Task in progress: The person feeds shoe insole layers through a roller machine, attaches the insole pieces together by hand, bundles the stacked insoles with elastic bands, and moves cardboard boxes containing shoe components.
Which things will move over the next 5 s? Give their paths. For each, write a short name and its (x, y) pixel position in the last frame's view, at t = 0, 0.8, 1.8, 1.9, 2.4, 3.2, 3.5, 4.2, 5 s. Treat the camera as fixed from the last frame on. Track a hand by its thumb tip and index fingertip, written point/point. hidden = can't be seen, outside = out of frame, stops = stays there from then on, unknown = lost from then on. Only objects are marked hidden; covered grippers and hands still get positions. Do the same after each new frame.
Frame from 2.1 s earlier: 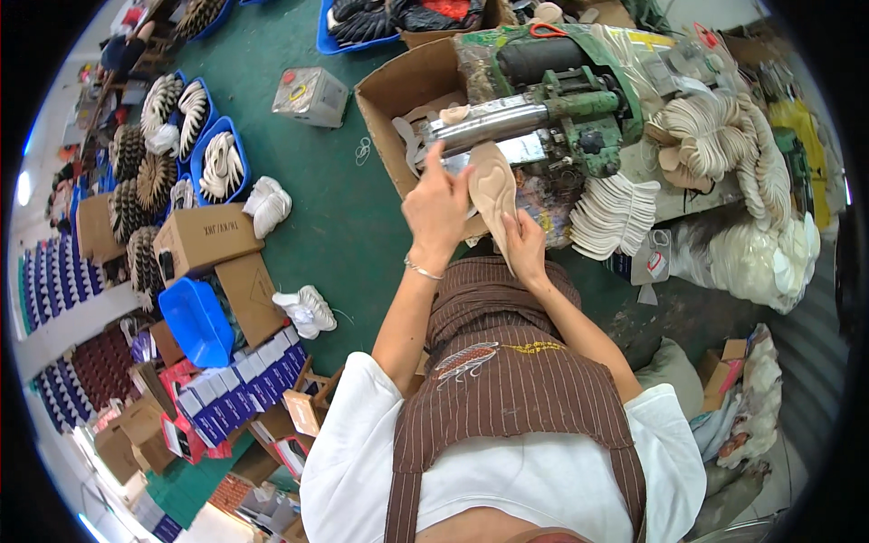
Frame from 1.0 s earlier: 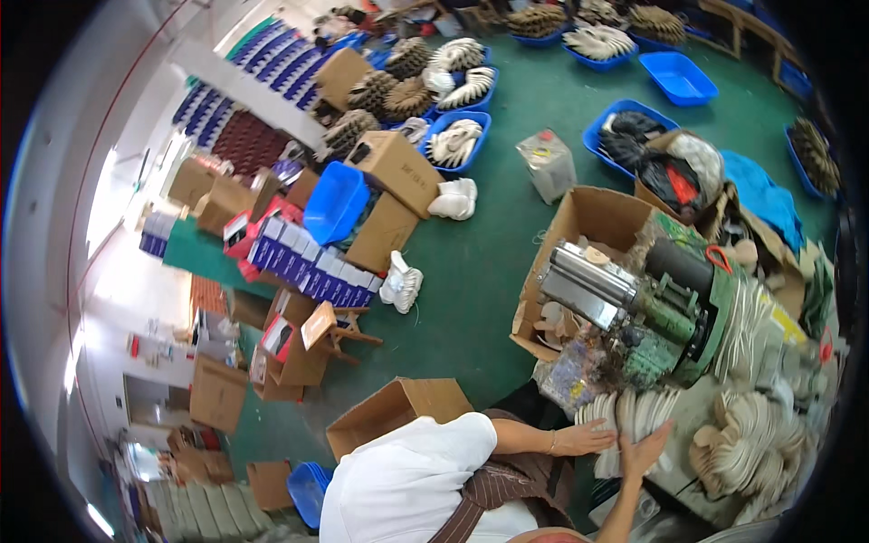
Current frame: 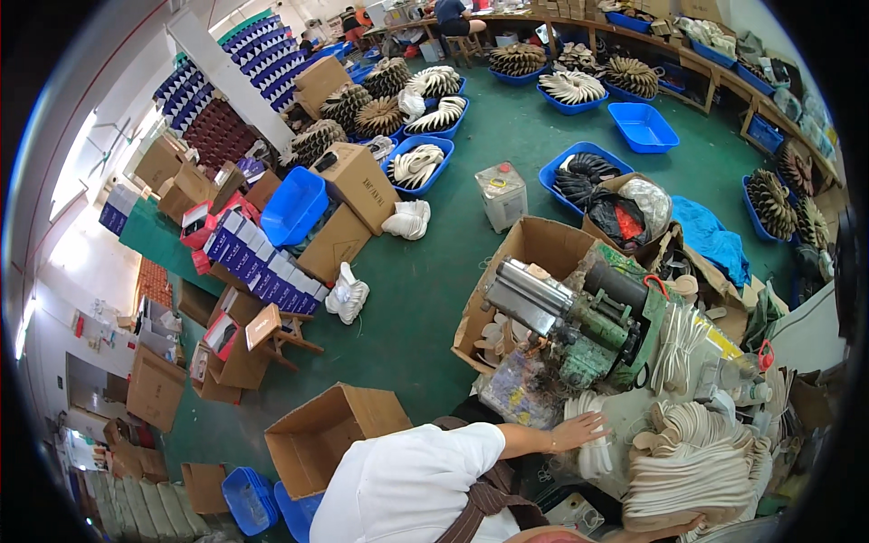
stack of beige and white insoles: (686, 486) (467, 279) (419, 266) (416, 269) (417, 280) (445, 296) (452, 306) (450, 299) (455, 305)
left hand: (585, 439)/(607, 434) (469, 343)/(462, 284) (409, 269)/(430, 267) (403, 266)/(428, 267) (399, 272)/(431, 273) (432, 316)/(453, 311) (442, 323)/(455, 312) (450, 318)/(461, 305) (453, 323)/(461, 307)
right hand: (657, 479)/(667, 471) (461, 348)/(509, 322) (507, 361)/(517, 360) (518, 350)/(525, 351) (501, 336)/(502, 335) (471, 337)/(474, 332) (506, 353)/(499, 351) (495, 339)/(484, 338) (531, 345)/(522, 338)

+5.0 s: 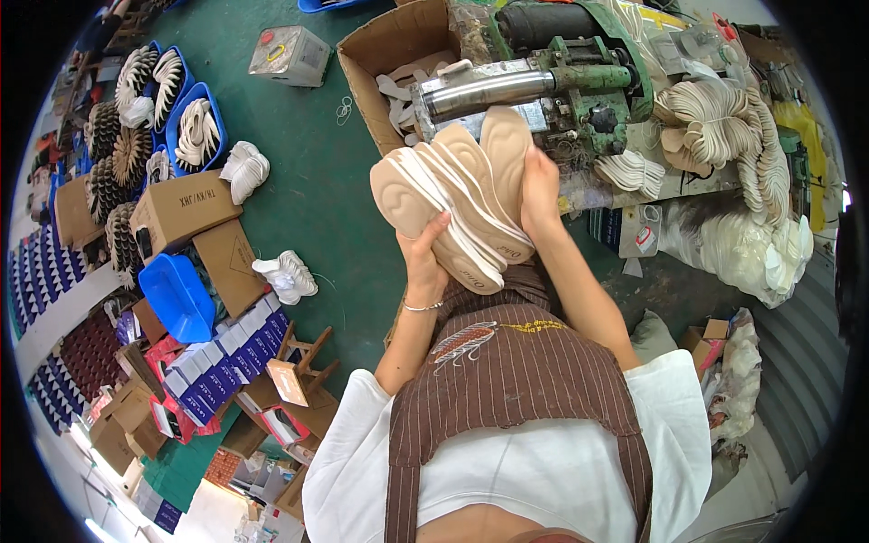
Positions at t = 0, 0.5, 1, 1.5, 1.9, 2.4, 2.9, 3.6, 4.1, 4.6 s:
stack of beige and white insoles: (448, 206) (443, 210) (448, 207) (451, 208) (453, 208) (427, 207) (428, 201) (445, 192) (458, 190) (451, 196)
left hand: (449, 216)/(423, 188) (441, 211)/(422, 187) (469, 214)/(424, 192) (473, 218)/(430, 193) (470, 213)/(427, 186) (426, 210)/(407, 187) (426, 196)/(418, 179) (452, 207)/(434, 184) (467, 216)/(452, 188) (454, 200)/(442, 184)
right hand: (526, 148)/(505, 148) (488, 169)/(476, 170) (489, 183)/(479, 187) (486, 172)/(478, 175) (497, 167)/(490, 165) (508, 116)/(504, 117) (474, 192)/(469, 197) (488, 195)/(474, 192) (508, 186)/(501, 194) (501, 177)/(490, 185)

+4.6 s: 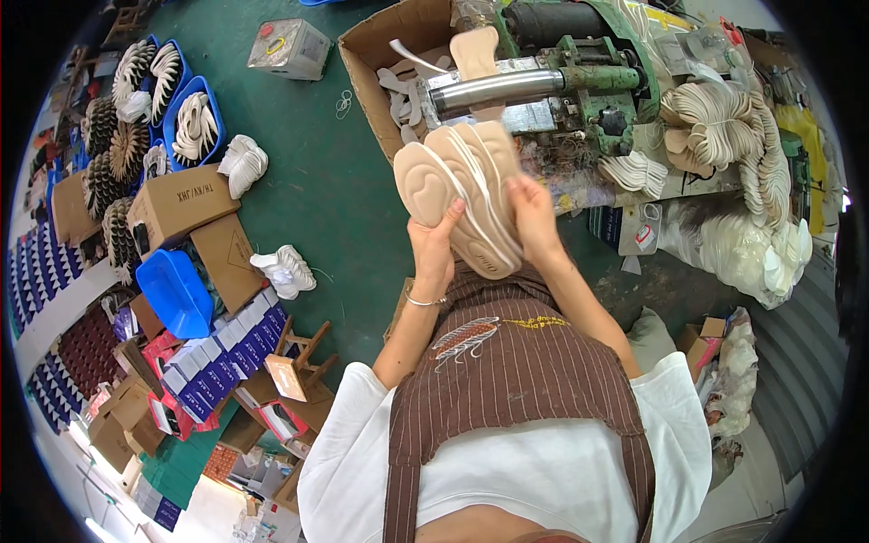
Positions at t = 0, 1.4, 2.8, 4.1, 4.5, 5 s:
small banded stack of insoles: (634, 174) (634, 174) (634, 174) (639, 168) (655, 213) (700, 209)
left hand: (460, 198)/(447, 181) (455, 203)/(445, 191) (436, 184)/(446, 164) (375, 197)/(344, 181) (580, 251)/(544, 154) (614, 170)/(598, 142)
right hand: (508, 175)/(496, 183) (502, 187)/(500, 185) (492, 204)/(496, 154) (615, 202)/(631, 176) (631, 235)/(633, 210) (616, 265)/(621, 244)

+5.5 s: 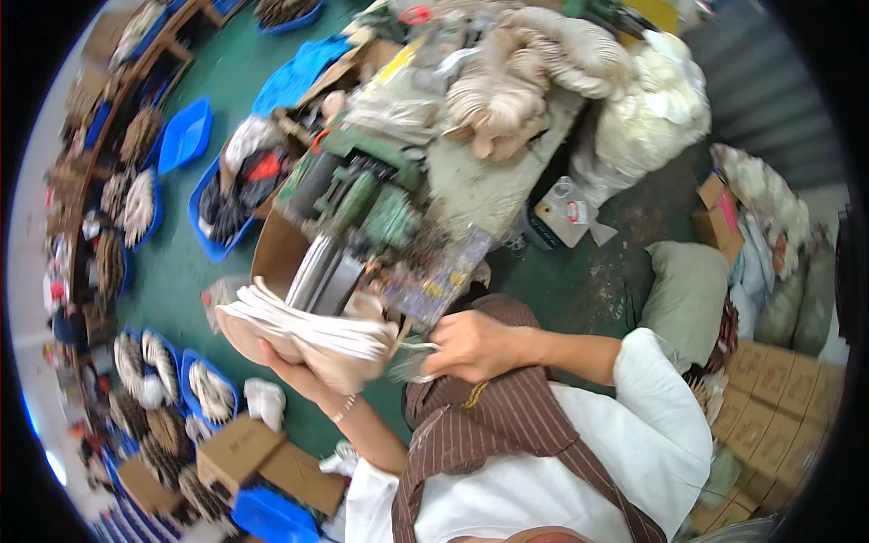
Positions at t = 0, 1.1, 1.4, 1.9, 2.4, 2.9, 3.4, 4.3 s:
small banded stack of insoles: (312, 333) (312, 350) (301, 373) (315, 367) (320, 369) (322, 369) (324, 367) (332, 367)
white elastic band: (411, 356) (483, 172) stops
left hand: (260, 343)/(270, 312) (339, 365)/(320, 350) (317, 377)/(309, 364) (333, 374)/(323, 355) (333, 366)/(316, 357) (327, 374)/(326, 353) (341, 356)/(327, 344) (336, 356)/(332, 345)
right hand: (441, 375)/(439, 371) (341, 359)/(340, 335) (378, 329)/(376, 317) (364, 311)/(367, 315) (371, 337)/(360, 324) (370, 311)/(368, 306) (362, 291)/(361, 294) (362, 296)/(365, 292)

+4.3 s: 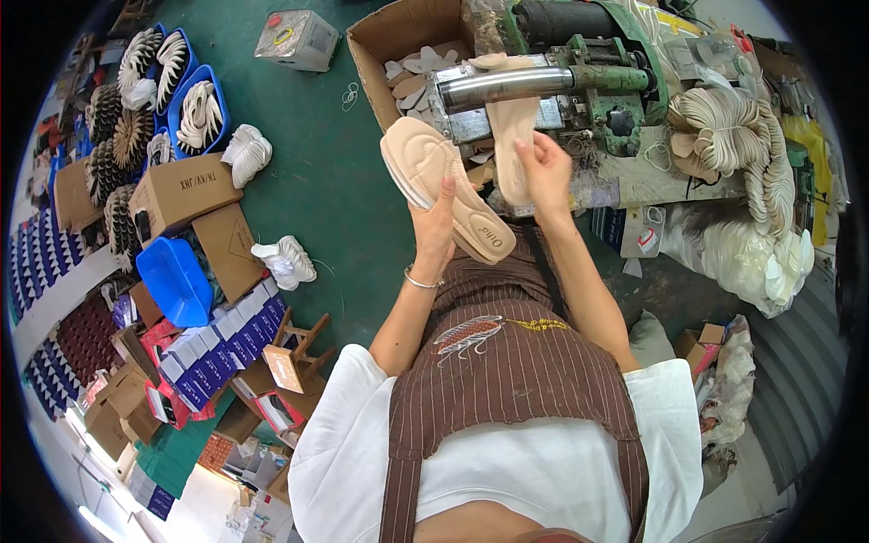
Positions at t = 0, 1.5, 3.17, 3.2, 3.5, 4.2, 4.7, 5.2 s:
large tied bundle of insoles: (771, 170) (771, 170) (798, 187) (795, 185) (793, 183) (826, 248) (789, 268) (714, 239)
left hand: (453, 178)/(441, 160) (415, 183)/(431, 166) (672, 144)/(662, 134) (673, 145)/(664, 135) (682, 151)/(668, 140) (786, 215)/(771, 178) (728, 297)/(728, 256) (677, 334)/(668, 316)
right hand: (520, 145)/(520, 143) (458, 172)/(457, 174) (779, 173)/(782, 170) (780, 170)/(784, 168) (795, 170)/(789, 168) unknown

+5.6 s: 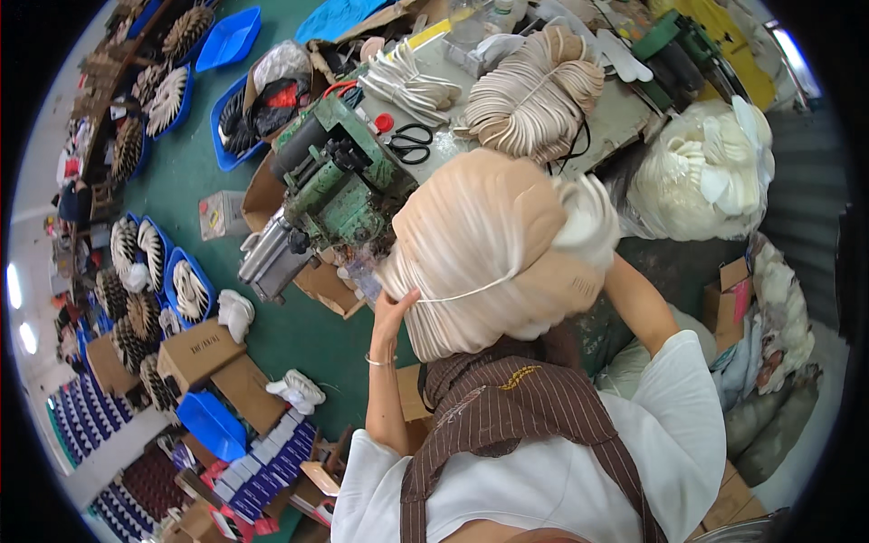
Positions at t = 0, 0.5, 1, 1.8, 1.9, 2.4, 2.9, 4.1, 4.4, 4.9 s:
large tied bundle of insoles: (489, 251) (459, 236) (452, 222) (448, 254) (437, 255) (446, 242) (458, 244) stops
thick stack of beige and white insoles: hidden hidden hidden (488, 162) (457, 187) (530, 149) (328, 234) (244, 330) (259, 328) (242, 359)
left hand: (420, 292)/(409, 280) (422, 268)/(395, 279) (454, 210)/(435, 183) (463, 212)/(452, 195) (463, 208)/(459, 192) (475, 186)/(470, 166) (401, 331)/(309, 284) (245, 369)/(228, 332) (254, 368)/(246, 321) (222, 377)/(233, 345)

